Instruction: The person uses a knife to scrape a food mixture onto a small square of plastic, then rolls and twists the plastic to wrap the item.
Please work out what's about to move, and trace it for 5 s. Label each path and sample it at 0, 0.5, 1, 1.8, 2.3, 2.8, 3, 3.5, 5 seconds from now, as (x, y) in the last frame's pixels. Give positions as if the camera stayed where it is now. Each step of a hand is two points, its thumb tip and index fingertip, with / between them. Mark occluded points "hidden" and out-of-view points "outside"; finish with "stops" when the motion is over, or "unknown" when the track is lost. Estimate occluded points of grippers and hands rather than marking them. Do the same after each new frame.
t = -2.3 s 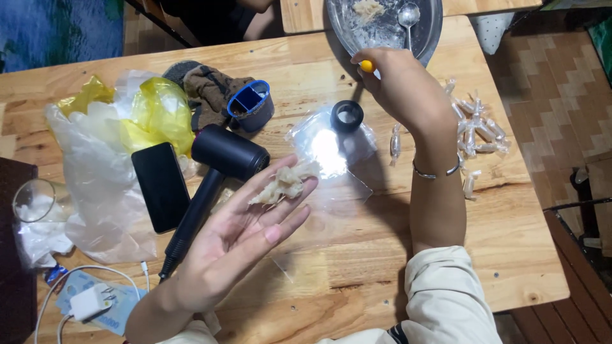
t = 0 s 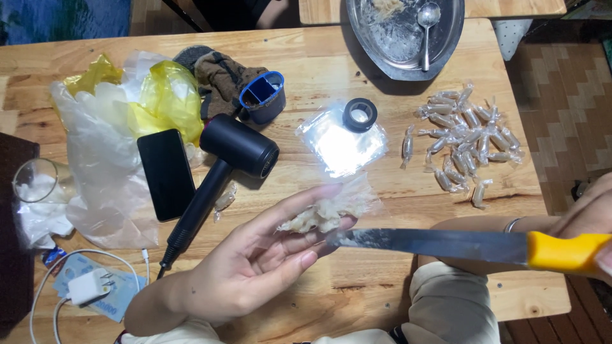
yellow-handled knife: (497, 248) hidden hidden (391, 72) (401, 64) (410, 62) stops
clear plastic wrapper with food paste: (327, 212) (334, 214) (326, 227) (341, 234) (343, 239) (336, 238) (329, 239) (324, 238) (321, 238)
left hand: (309, 256)/(331, 187) (313, 271)/(338, 196) (285, 216)/(346, 208) (327, 264)/(318, 200) (324, 267)/(317, 219) (321, 268)/(292, 199) (325, 271)/(294, 189) (330, 262)/(330, 223) (332, 255)/(327, 209)

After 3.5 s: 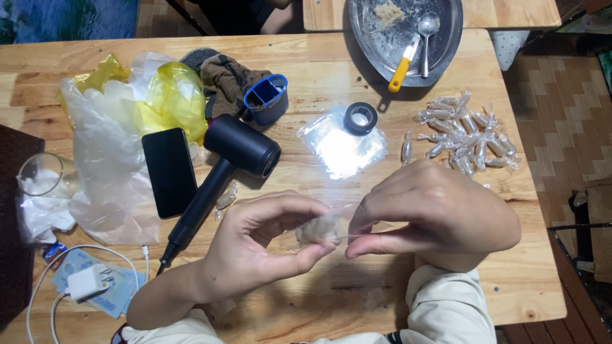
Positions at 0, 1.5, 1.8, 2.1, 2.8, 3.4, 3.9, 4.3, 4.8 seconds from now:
clear plastic wrapper with food paste: (323, 229) (321, 229) (325, 223) (318, 214) (324, 210) (310, 199) (299, 204) stops
left hand: (329, 254)/(330, 215) (331, 247)/(327, 202) (333, 248)/(330, 195) (318, 238)/(308, 188) (316, 232)/(290, 175) (283, 226)/(225, 166) (280, 223)/(222, 169) (280, 224)/(226, 163) (285, 219)/(232, 162)
right hand: (348, 259)/(354, 239) (336, 270)/(348, 230) (339, 234)/(359, 219) (337, 221)/(357, 209) (337, 236)/(334, 206) (329, 206)/(329, 199) (323, 205)/(319, 196) (327, 205)/(320, 197) (326, 208)/(324, 199)

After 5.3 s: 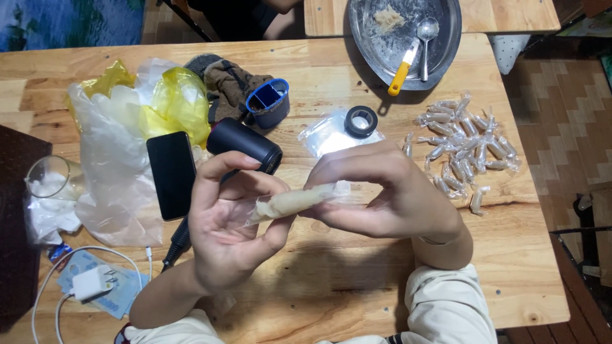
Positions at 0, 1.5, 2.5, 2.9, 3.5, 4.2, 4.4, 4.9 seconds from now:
clear plastic wrapper with food paste: (297, 201) (300, 200) (291, 201) (309, 211) (312, 219) (303, 206) (292, 200) (299, 199)
left hand: (288, 220)/(253, 168) (296, 217)/(255, 170) (288, 213)/(260, 169) (296, 223)/(278, 167) (300, 231)/(277, 177) (288, 220)/(245, 195) (281, 216)/(231, 176) (281, 213)/(232, 155)
right hand: (310, 210)/(307, 200) (331, 212)/(334, 201) (319, 209)/(323, 207) (340, 212)/(334, 208) (341, 214)/(337, 213) (323, 204)/(317, 193) (320, 198)/(319, 188) (318, 205)/(305, 181)

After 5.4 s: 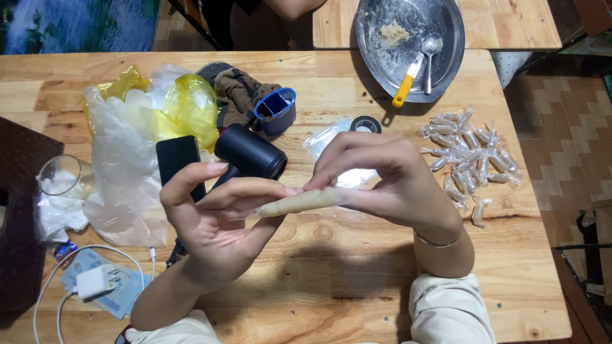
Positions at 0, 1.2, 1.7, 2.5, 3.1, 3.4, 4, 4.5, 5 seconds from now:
clear plastic wrapper with food paste: (301, 202) (298, 201) (292, 207) (288, 201) (300, 195) (296, 202) (297, 207) (291, 204) (280, 207)
left hand: (281, 215)/(223, 177) (300, 219)/(245, 155) (298, 217)/(253, 163) (296, 218)/(277, 169) (296, 216)/(292, 196) (296, 217)/(287, 188) (292, 225)/(285, 199) (296, 219)/(285, 191) (282, 224)/(273, 193)
right hand: (320, 198)/(311, 189) (310, 212)/(303, 189) (302, 219)/(291, 194) (321, 210)/(300, 200) (313, 206)/(309, 187) (316, 207)/(322, 180) (337, 210)/(351, 174) (320, 221)/(320, 216) (316, 232)/(322, 228)

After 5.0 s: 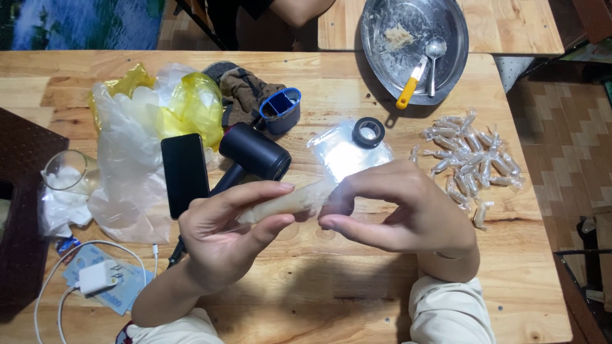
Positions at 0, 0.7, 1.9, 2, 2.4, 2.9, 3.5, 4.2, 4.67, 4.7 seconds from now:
clear plastic wrapper with food paste: (288, 203) (291, 203) (314, 203) (312, 202) (309, 204) (310, 201) (292, 201) (289, 206) stops
left hand: (288, 220)/(280, 190) (301, 221)/(289, 190) (281, 222)/(251, 171) (278, 223)/(245, 170) (275, 224)/(242, 175) (283, 217)/(255, 169) (295, 222)/(259, 159) (287, 225)/(250, 175) (280, 227)/(243, 184) (281, 228)/(243, 185)
right hand: (323, 227)/(329, 224) (326, 206)/(329, 204) (342, 193)/(344, 190) (342, 192)/(342, 188) (343, 194)/(340, 191) (346, 195)/(336, 201) (431, 185)/(355, 185) (311, 210)/(324, 199) (329, 205)/(330, 200) (330, 204)/(329, 200)

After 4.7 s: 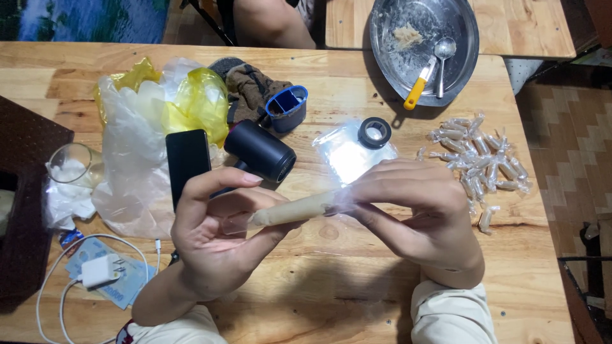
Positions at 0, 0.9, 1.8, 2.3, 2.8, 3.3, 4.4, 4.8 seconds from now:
clear plastic wrapper with food paste: (296, 209) (303, 218) (326, 203) (370, 161) (368, 171) (371, 188) (366, 196) (367, 207)
left hand: (288, 228)/(251, 184) (295, 230)/(259, 195) (319, 215)/(302, 165) (370, 170)/(374, 138) (369, 176)/(371, 163) (370, 193)/(373, 179) (366, 221)/(368, 181) (361, 202)/(356, 214)
right hand: (340, 206)/(339, 201) (317, 230)/(326, 211) (330, 218)/(327, 190) (380, 165)/(379, 151) (380, 177)/(380, 168) (377, 194)/(380, 182) (384, 206)/(385, 197) (379, 214)/(379, 206)

